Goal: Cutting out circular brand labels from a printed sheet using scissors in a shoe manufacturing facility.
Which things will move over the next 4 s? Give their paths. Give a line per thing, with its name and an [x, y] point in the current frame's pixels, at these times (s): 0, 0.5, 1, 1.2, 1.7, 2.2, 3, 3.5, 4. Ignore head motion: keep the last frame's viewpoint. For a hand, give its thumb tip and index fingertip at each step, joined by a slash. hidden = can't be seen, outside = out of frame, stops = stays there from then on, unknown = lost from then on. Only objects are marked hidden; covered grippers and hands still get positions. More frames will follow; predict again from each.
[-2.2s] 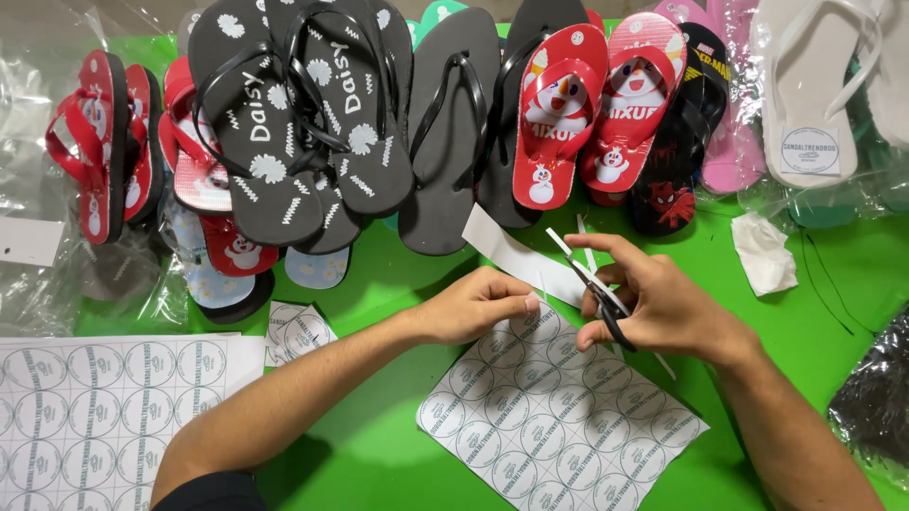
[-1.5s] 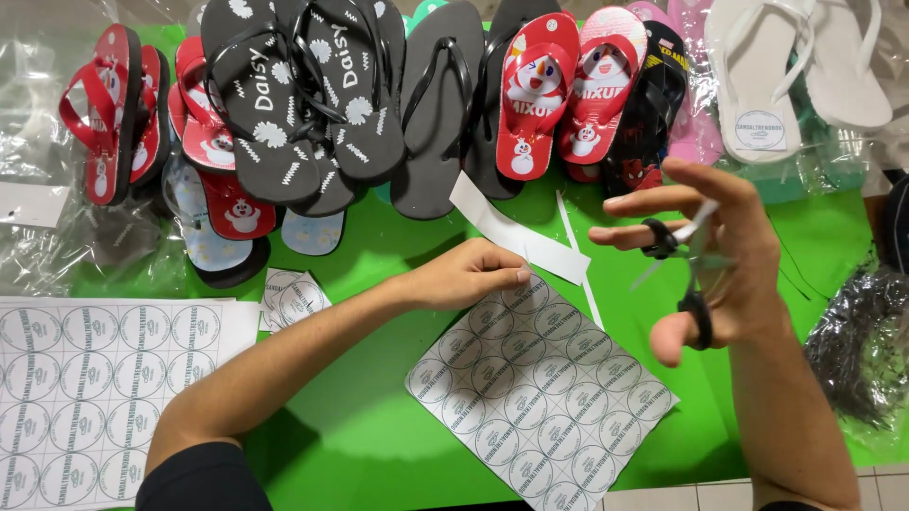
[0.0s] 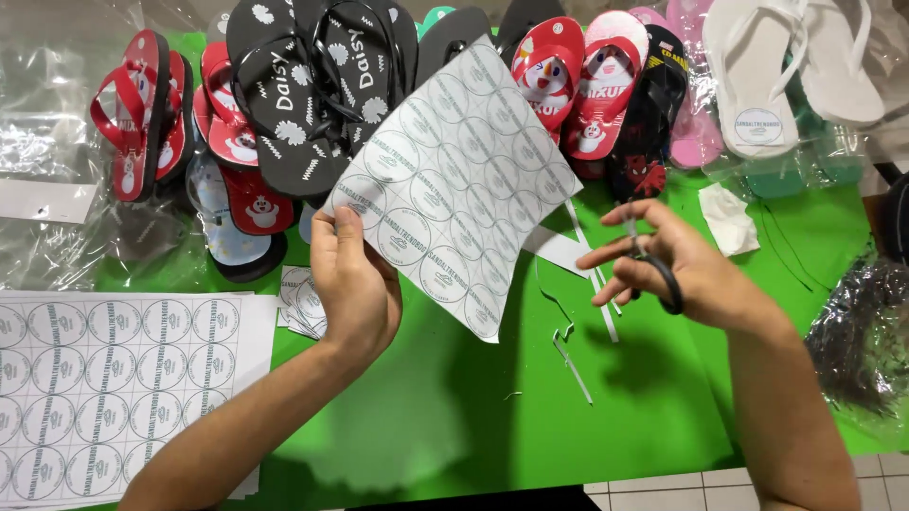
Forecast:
printed sheet of circular labels: [457, 185] [488, 176] [474, 131] [474, 132] [489, 135] [530, 117] [541, 119] stops
black-handled scissors: [643, 263] [611, 265] [650, 247] [649, 242] [665, 231] [711, 224] [571, 294] stops
left hand: [343, 208]/[363, 214] [366, 240]/[366, 233] [442, 259]/[446, 248] [448, 260]/[452, 249] [449, 256]/[454, 247] [495, 238]/[499, 217] [533, 245]/[523, 243] [536, 248]/[528, 243] [541, 250]/[531, 243]
right hand: [613, 264]/[610, 224] [620, 275]/[566, 248] [627, 268]/[598, 245] [620, 246]/[601, 222] [665, 237]/[611, 223] [679, 213]/[661, 215] [551, 318]/[542, 274] [551, 313]/[543, 288] [545, 314]/[540, 294]

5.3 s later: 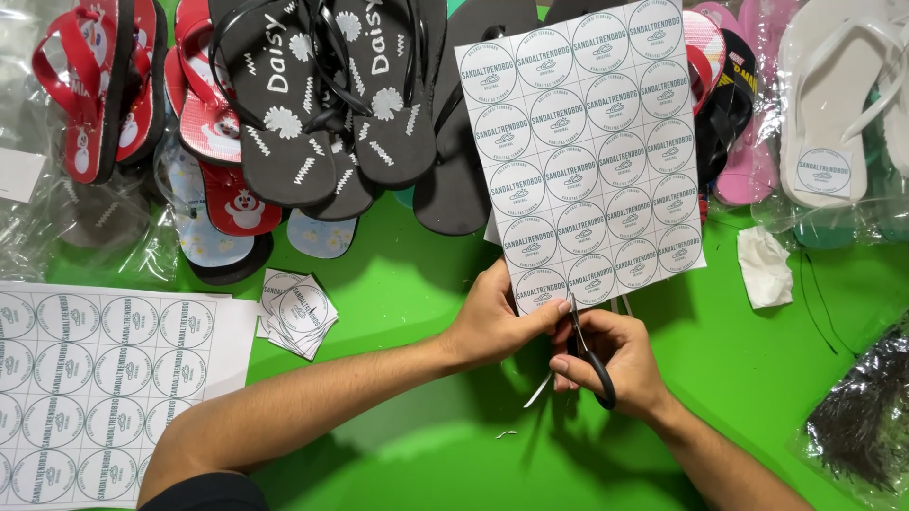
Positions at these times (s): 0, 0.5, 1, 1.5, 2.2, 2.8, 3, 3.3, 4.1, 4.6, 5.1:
left hand: [564, 304]/[552, 289] [564, 303]/[550, 292] [563, 303]/[550, 288] [562, 304]/[548, 281] stops
right hand: [551, 362]/[559, 343] [551, 362]/[559, 346] [551, 360]/[560, 345] [550, 362]/[557, 342] [552, 360]/[563, 323] [551, 362]/[567, 329] stops

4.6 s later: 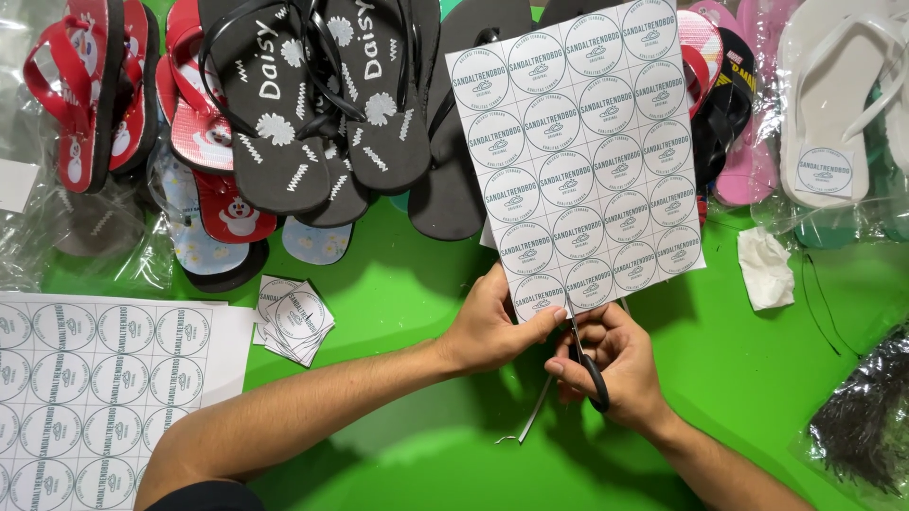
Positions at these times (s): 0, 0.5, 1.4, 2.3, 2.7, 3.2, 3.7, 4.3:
right hand: [550, 366]/[574, 331] [549, 367]/[573, 333] [549, 367]/[564, 323] [547, 371]/[559, 336] stops

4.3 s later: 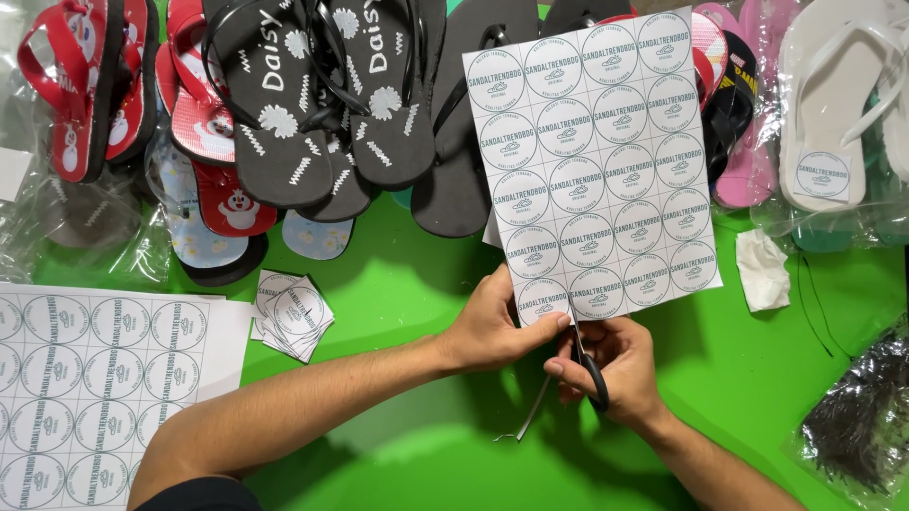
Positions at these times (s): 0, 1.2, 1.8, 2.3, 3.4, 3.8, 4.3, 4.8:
left hand: [562, 316]/[561, 273] [557, 310]/[547, 296] [557, 312]/[549, 305] [558, 314]/[550, 297] [559, 317]/[556, 302] [560, 317]/[556, 301] [560, 316]/[556, 301] [555, 315]/[548, 283]

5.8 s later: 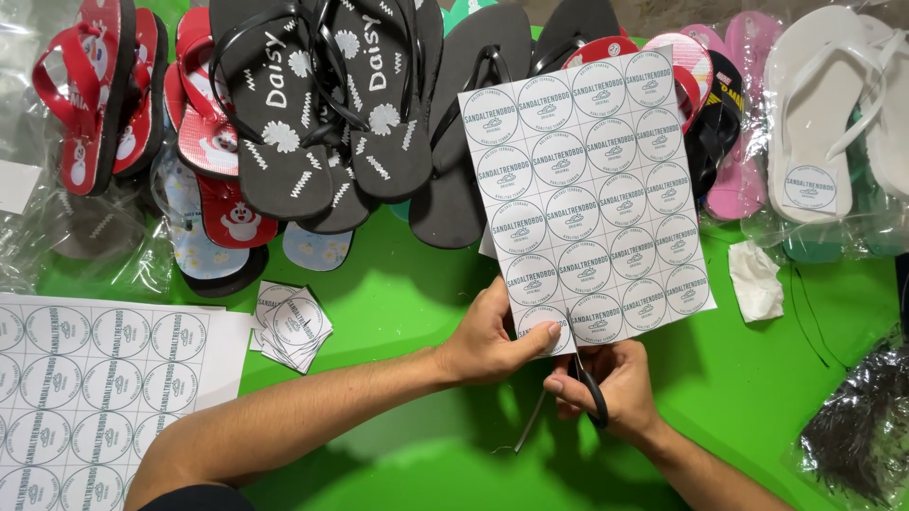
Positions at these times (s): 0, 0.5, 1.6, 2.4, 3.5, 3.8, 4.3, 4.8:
left hand: [552, 326]/[548, 302] [553, 326]/[546, 297] [551, 321]/[547, 304] [553, 326]/[552, 306] [553, 326]/[546, 315] [554, 326]/[542, 323] [554, 327]/[548, 318] [554, 327]/[546, 315]

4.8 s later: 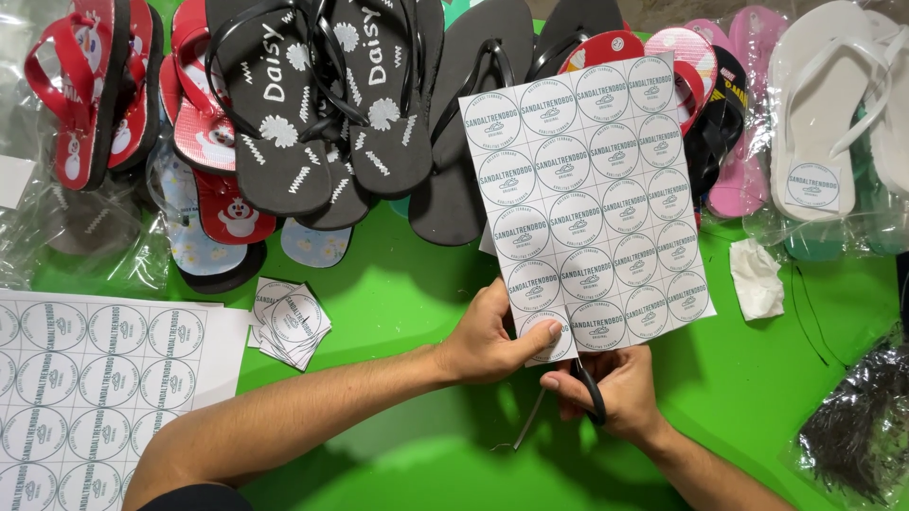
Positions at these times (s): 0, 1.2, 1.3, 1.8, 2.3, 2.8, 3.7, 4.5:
printed sheet of circular labels: [585, 207] [560, 208] [554, 209] [517, 182] [499, 186] [498, 212] [486, 209] [482, 219]
black-handled scissors: [581, 375] [595, 379] [598, 393] [591, 389] [619, 342] [653, 311] [620, 371] [588, 372]
left hand: [555, 325]/[546, 312] [533, 310]/[516, 338] [529, 307]/[519, 329] [533, 302]/[521, 290] [529, 299]/[535, 292] [561, 314]/[555, 301] [552, 300]/[556, 330] [556, 300]/[579, 301]
right hand: [543, 378]/[560, 364] [562, 398]/[583, 377] [562, 409]/[570, 377] [557, 416]/[553, 378] [581, 369]/[584, 324] [614, 308]/[638, 278] [598, 383]/[604, 347] [552, 381]/[563, 328]

